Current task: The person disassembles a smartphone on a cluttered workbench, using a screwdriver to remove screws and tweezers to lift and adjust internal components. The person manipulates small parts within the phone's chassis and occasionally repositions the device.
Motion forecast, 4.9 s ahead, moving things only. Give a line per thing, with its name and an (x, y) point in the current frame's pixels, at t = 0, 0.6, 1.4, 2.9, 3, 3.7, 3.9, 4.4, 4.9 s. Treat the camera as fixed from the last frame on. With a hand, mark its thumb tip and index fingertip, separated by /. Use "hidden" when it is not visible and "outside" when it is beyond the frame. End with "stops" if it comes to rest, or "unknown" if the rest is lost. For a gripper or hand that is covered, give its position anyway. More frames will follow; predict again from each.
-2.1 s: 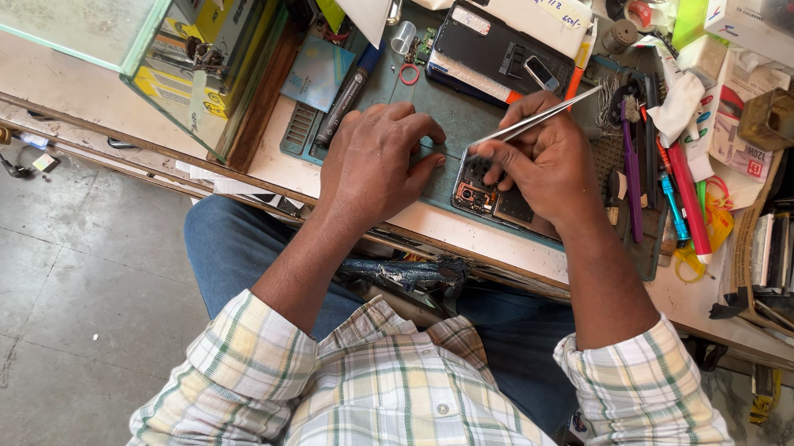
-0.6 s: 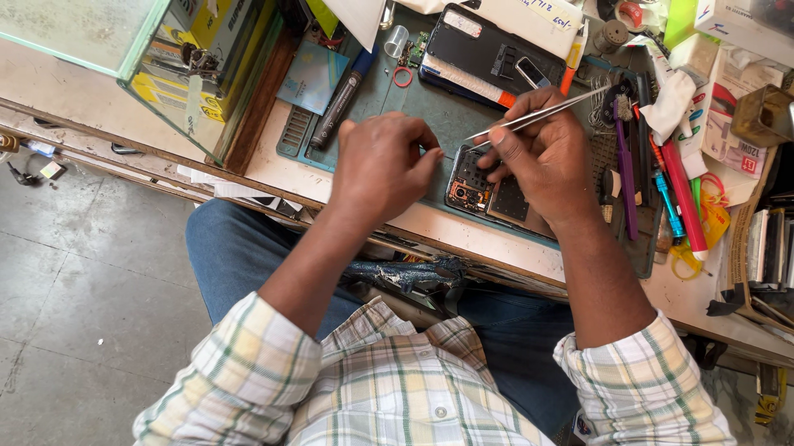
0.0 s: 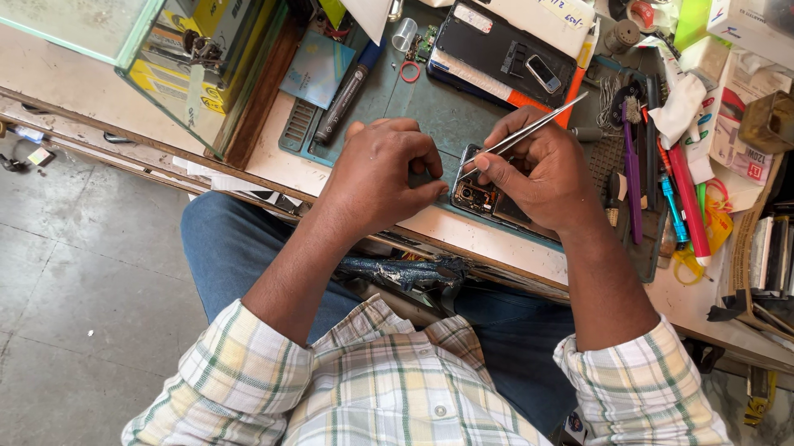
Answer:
metal tweezers: (522, 135) (536, 124) (525, 137) (526, 152) (528, 149) (538, 172) (541, 164) (554, 145) (536, 160)
left hand: (439, 189)/(428, 182) (433, 181)/(427, 180) (433, 181)/(428, 179) (429, 180)/(426, 180) (429, 179)/(427, 179) (430, 178)/(426, 178) (433, 181)/(430, 180) (456, 140)/(442, 150) (430, 159)/(429, 152)
right hand: (483, 156)/(493, 139) (487, 147)/(501, 132) (480, 163)/(491, 144) (476, 174)/(486, 165) (480, 168)/(493, 158) (480, 175)/(504, 170) (485, 163)/(505, 159) (500, 139)/(519, 131) (481, 162)/(494, 157)

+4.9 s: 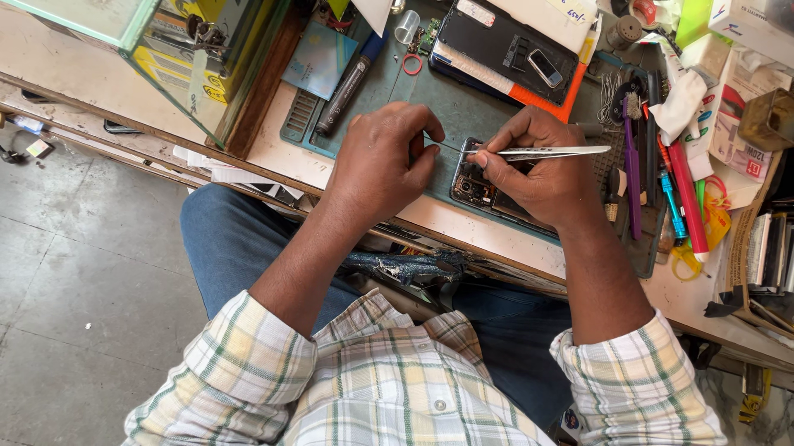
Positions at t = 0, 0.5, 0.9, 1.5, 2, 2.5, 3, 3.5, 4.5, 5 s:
metal tweezers: (538, 152) (540, 152) (550, 140) (553, 137) (540, 146) (536, 144) (537, 144) (538, 135) (528, 130) (524, 130)
left hand: (431, 150)/(430, 143) (427, 156)/(432, 150) (456, 164)/(441, 162) (430, 142)/(417, 146) (429, 167)/(433, 152) (430, 166)/(434, 152) (432, 168)/(434, 152) (432, 166)/(435, 150) (432, 168)/(436, 151) (455, 202)/(436, 153)
right hand: (482, 154)/(496, 148) (484, 153)/(500, 148) (497, 137)/(513, 130) (500, 131)/(515, 123) (494, 159)/(493, 148) (489, 159)/(491, 148) (488, 158)/(489, 150) (487, 154)/(490, 144) (477, 153)/(482, 148) (471, 160)/(479, 155)

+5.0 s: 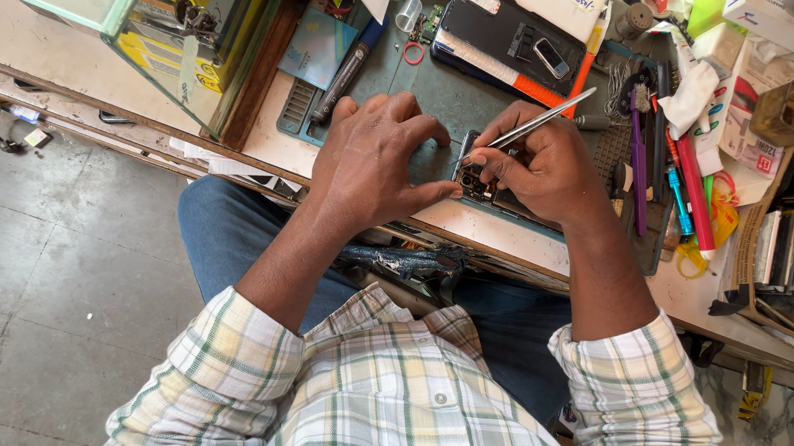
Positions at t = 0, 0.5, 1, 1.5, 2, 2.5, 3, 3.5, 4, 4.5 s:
metal tweezers: (530, 125) (530, 123) (538, 125) (531, 143) (528, 147) (531, 150) (530, 153) (571, 190) (547, 229) (539, 233)
left hand: (456, 199)/(437, 148) (457, 197)/(439, 146) (455, 213)/(440, 144) (447, 225)/(439, 147) (447, 221)/(440, 147) (446, 224)/(439, 147) (448, 224)/(438, 147) (447, 240)/(464, 131) (448, 243)/(468, 131) (444, 245)/(469, 136)
right hand: (474, 156)/(482, 151) (477, 149)/(486, 140) (484, 143)/(492, 130) (473, 175)/(483, 162) (473, 182)/(482, 171) (474, 189)/(484, 175) (476, 190)/(485, 176) (502, 197)/(518, 178) (496, 213)/(509, 204) (490, 214)/(507, 209)

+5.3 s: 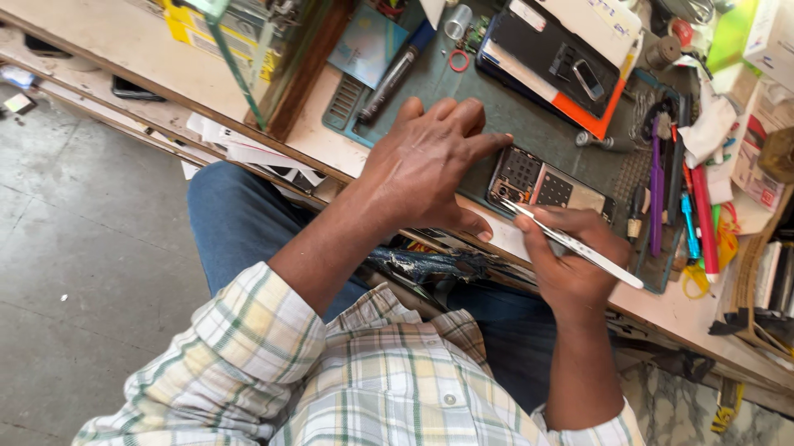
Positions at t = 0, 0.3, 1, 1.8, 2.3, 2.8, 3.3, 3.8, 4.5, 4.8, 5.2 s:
metal tweezers: (573, 244) (563, 238) (546, 246) (572, 195) (574, 147) (591, 133) (612, 142) (623, 151) (690, 191) (691, 194) (601, 134)
opened smartphone chassis: (551, 192) (551, 192) (551, 192) (551, 192) (551, 192) (545, 200) (550, 192) (562, 190) (570, 186) stops
left hand: (476, 246)/(507, 134) (472, 248)/(505, 137) (470, 243)/(504, 137) (489, 233)/(503, 139) (483, 237)/(496, 142) (505, 223)/(497, 98) (498, 214)/(501, 130) (501, 208)/(499, 138) (503, 210)/(508, 133) (502, 213)/(506, 136) (501, 211)/(501, 136)
right hand: (519, 214)/(537, 211) (513, 215)/(529, 210) (504, 217)/(526, 216) (513, 187)/(526, 177) (514, 162)/(542, 136) (528, 137)/(559, 123) (549, 147)/(582, 137) (558, 152)/(589, 144) (625, 190)/(657, 186) (621, 187)/(651, 185) (534, 141)/(567, 135)

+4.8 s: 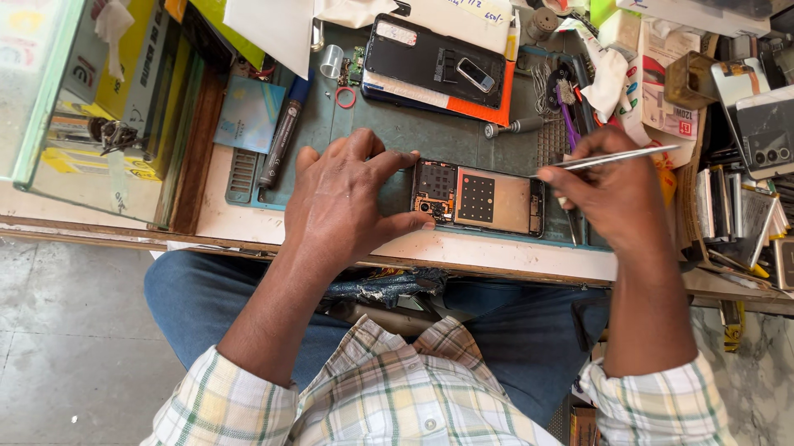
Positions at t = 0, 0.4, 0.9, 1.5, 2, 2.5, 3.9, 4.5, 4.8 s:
metal tweezers: (605, 159) (499, 131) (600, 175) (572, 227) (550, 205) (541, 202) (583, 209) stops
black cleaning brush: (583, 104) (583, 104) (583, 104) (583, 104) (583, 104) (583, 104) (583, 104) (584, 120) (655, 153)
left hand: (429, 236)/(412, 160) (428, 234)/(407, 162) (423, 228)/(411, 157) (426, 225)/(426, 152) (423, 217)/(425, 168) (424, 220)/(422, 176) (420, 214)/(419, 164) stops
right hand: (541, 170)/(568, 161) (443, 156)/(471, 140) (550, 171)/(578, 161) (534, 212)/(551, 200) (503, 188)/(515, 178) (490, 182)/(504, 175) (582, 170)/(604, 180) (575, 143)/(596, 132) (679, 168)/(660, 160)

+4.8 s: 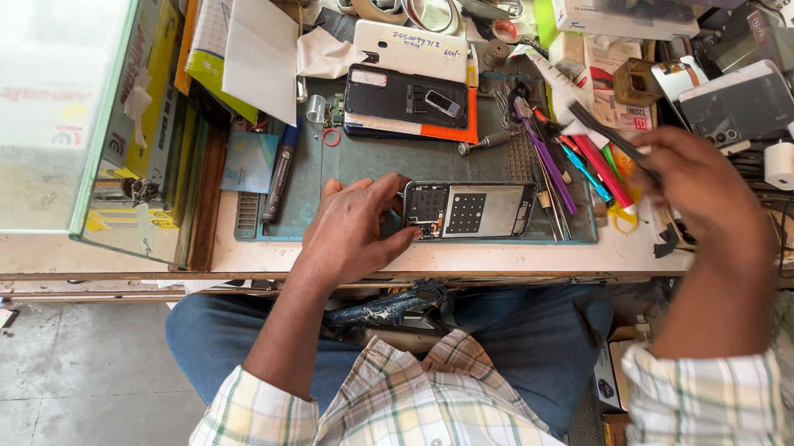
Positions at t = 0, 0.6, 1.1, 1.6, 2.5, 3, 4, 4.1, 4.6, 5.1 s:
black cleaning brush: (624, 147) (474, 191) (536, 187) (588, 189) (488, 186) (520, 186) (563, 186) (555, 186) (591, 192) (545, 189)
left hand: (414, 235)/(404, 195) (426, 233)/(406, 214) (427, 232)/(399, 217) stops
right hand: (651, 157)/(633, 152) (481, 193)/(485, 186) (541, 188)/(535, 184) (590, 188)/(594, 184) (496, 189)/(500, 184) (528, 191)/(526, 190) (559, 182)/(558, 186) (555, 185)/(552, 186) (587, 191)/(589, 188) (544, 197)/(544, 196)

